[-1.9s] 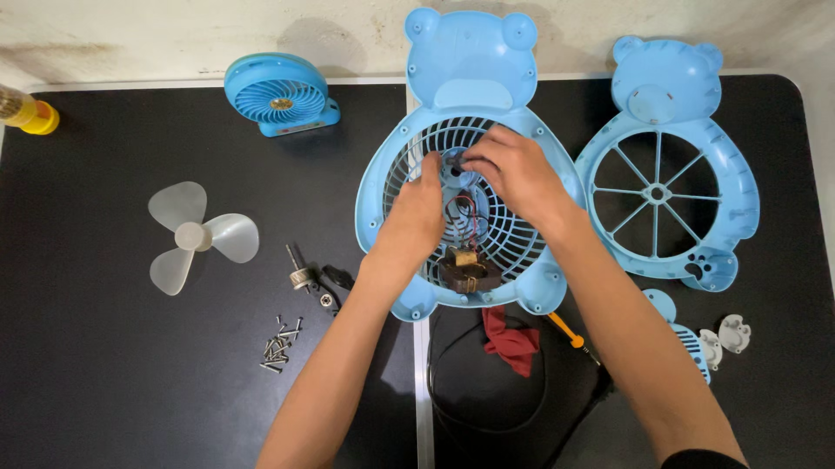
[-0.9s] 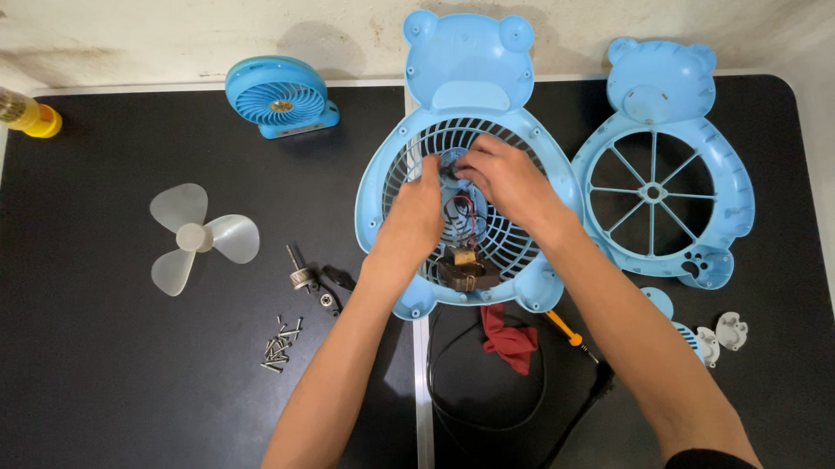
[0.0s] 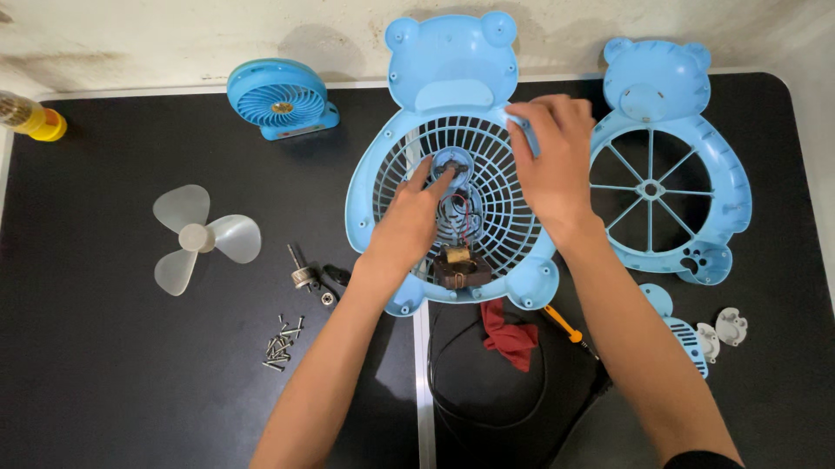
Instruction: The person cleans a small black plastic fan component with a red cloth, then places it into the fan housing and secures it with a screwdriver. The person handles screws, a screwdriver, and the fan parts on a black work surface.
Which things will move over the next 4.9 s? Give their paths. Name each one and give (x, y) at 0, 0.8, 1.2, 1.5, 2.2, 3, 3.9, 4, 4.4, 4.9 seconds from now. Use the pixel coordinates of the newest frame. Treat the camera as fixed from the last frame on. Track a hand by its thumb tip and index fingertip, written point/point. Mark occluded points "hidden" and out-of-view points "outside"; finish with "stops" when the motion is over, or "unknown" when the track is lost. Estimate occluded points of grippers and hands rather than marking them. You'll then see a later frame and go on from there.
blue bear-shaped fan housing with grille: (455, 201) (456, 206) (456, 229) (456, 234) (457, 233) (457, 233) (459, 224) stops
small black plastic bracket: (451, 168) (451, 175) (453, 195) stops
left hand: (422, 221)/(451, 169) (424, 227)/(446, 181) (428, 253)/(446, 207) (442, 247)/(450, 199) (430, 249)/(455, 201) (386, 217)/(383, 194) (366, 307)/(359, 301) (368, 308)/(360, 300) (367, 303)/(365, 299) (345, 306)/(342, 299)
right hand: (511, 127)/(510, 111) (514, 134)/(515, 112) (518, 159)/(519, 137) (519, 164)/(517, 143) (518, 162)/(518, 142) (511, 171)/(514, 158) (512, 233)/(516, 225) (521, 239)/(523, 230) (575, 258)/(582, 243) (548, 318)/(552, 295)

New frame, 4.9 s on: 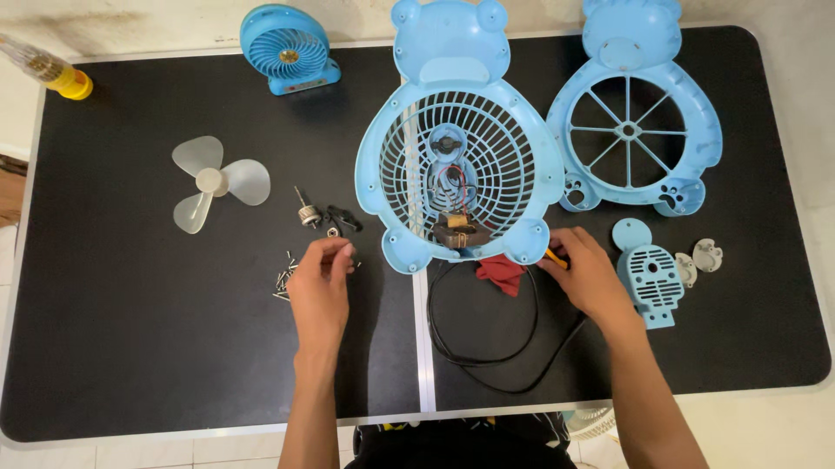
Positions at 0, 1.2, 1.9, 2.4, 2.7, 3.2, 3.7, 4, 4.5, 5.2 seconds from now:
orange and black screwdriver: (556, 258) (561, 281) (553, 284) (544, 290) (542, 289) (555, 277) (561, 151) (513, 117) (476, 106) (470, 110)
small silver screw: hidden (465, 278) (464, 275) (459, 272) (458, 268) (462, 253) (492, 147) (460, 130) (440, 131) hidden
left hand: (347, 247)/(344, 242) (454, 270)/(463, 270) (453, 268)/(464, 271) (447, 267)/(454, 265) (447, 264)/(454, 262) (425, 246)/(437, 235) (487, 222)/(480, 206) (506, 211)/(484, 181) (523, 208)/(488, 176) (520, 203)/(489, 166)
right hand: (541, 263)/(545, 240) (560, 287)/(632, 269) (552, 294)/(624, 277) (541, 299)/(608, 284) (535, 300)/(578, 273) (556, 286)/(586, 265) (563, 161)/(591, 140) (514, 129)/(535, 104) (474, 123)/(489, 97) (468, 127)/(478, 103)

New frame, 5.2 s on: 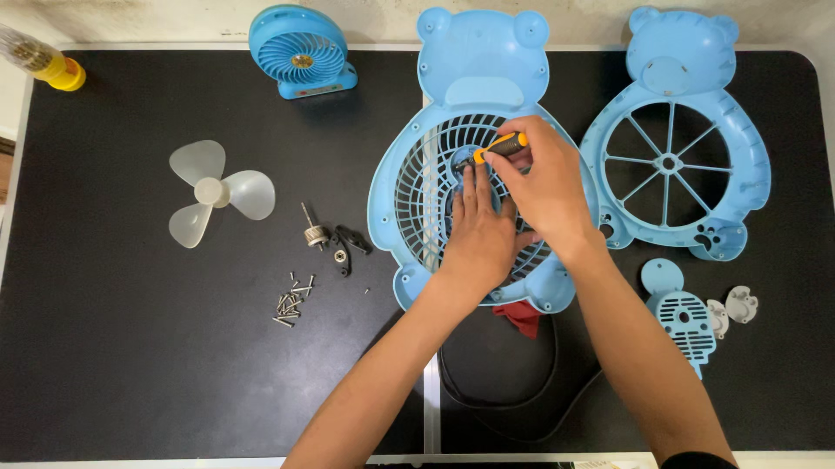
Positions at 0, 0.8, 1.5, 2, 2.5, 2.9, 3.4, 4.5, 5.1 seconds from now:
orange and black screwdriver: (498, 147) (480, 150) (465, 145) (468, 146) (464, 149) (461, 151) (460, 147) (460, 145) (465, 151)
left hand: (538, 235)/(506, 193) (534, 238)/(508, 177) (531, 238)/(502, 185) (529, 239)/(500, 181) (527, 243)/(501, 184) (526, 243)/(500, 186) (523, 242)/(501, 188) (518, 239)/(500, 186) (516, 239)/(501, 194)
right hand: (490, 157)/(502, 132) (474, 161)/(482, 134) (461, 143)/(454, 106) (464, 142)/(464, 121) (460, 144)/(463, 126) (464, 143)/(462, 130) (475, 141)/(460, 122) (477, 141)/(461, 119) (466, 143)/(470, 132)

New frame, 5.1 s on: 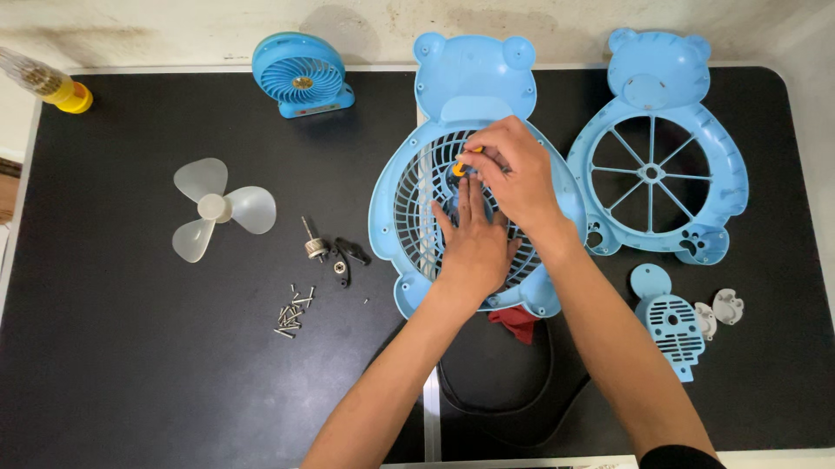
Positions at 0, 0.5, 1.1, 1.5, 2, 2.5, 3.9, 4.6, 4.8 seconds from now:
right hand: (466, 154)/(469, 143) (475, 151)/(464, 140) (465, 151)/(460, 138) (470, 152)/(459, 139) (470, 151)/(459, 138) (466, 149)/(463, 136) (468, 154)/(455, 128) (464, 158)/(457, 131) (459, 162)/(447, 136)

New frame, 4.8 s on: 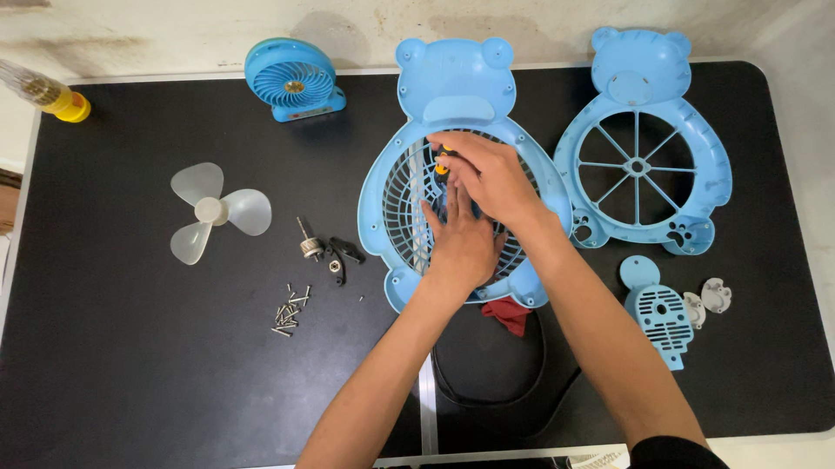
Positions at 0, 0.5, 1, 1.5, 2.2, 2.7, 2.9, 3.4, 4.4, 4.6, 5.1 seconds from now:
orange and black screwdriver: (444, 159) (444, 161) (444, 161) (442, 166) (443, 162) (453, 153) (468, 143) (509, 192) (511, 254) (516, 261) (509, 307)
left hand: (504, 239)/(487, 190) (504, 239)/(486, 194) (503, 239)/(483, 196) (505, 243)/(481, 182) (506, 247)/(487, 196) (502, 244)/(483, 214) (498, 235)/(481, 214) (422, 254)/(422, 242) (357, 294)/(353, 291) (356, 292)/(352, 291) (407, 295)/(416, 293)
right hand: (446, 162)/(434, 137) (447, 157)/(439, 143) (448, 156)/(444, 141) (445, 157)/(433, 142) (448, 160)/(437, 147) (455, 147)/(447, 130) (477, 133)/(471, 113) (531, 182)/(530, 168) (535, 251)/(529, 240) (543, 257)/(536, 247) (530, 312)/(528, 293)

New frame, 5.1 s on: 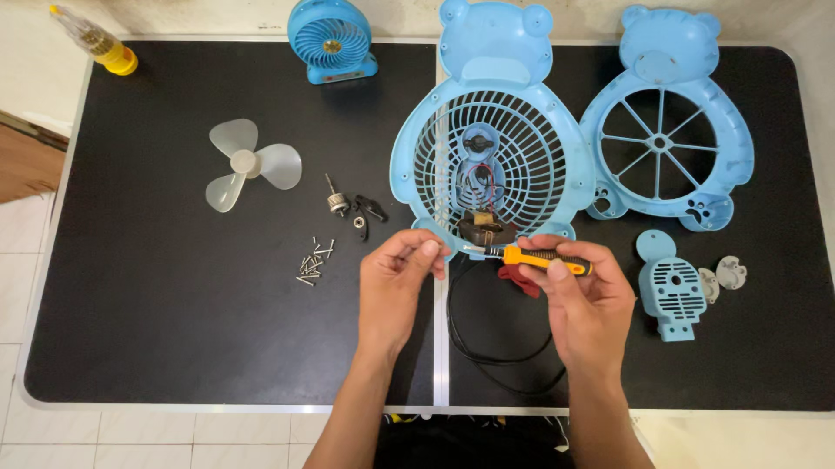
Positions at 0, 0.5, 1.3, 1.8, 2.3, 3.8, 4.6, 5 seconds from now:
orange and black screwdriver: (535, 259) (554, 277) (553, 279) (566, 274) (617, 203) (542, 138) (529, 129) (520, 123)
small silver screw: hidden (478, 255) (483, 256) (491, 242) (545, 166) (504, 139) hidden hidden
left hand: (434, 244)/(443, 243) (470, 252)/(479, 250) (476, 251)/(482, 244) (451, 235)/(474, 224) (510, 211)/(510, 200) (535, 199)/(494, 179) stops
right hand: (556, 264)/(555, 246) (573, 283)/(576, 269) (574, 290)/(574, 267) (590, 286)/(591, 262) (630, 211)/(638, 192) (538, 136)/(545, 129) (522, 131)/(534, 115) (509, 125)/(520, 101)

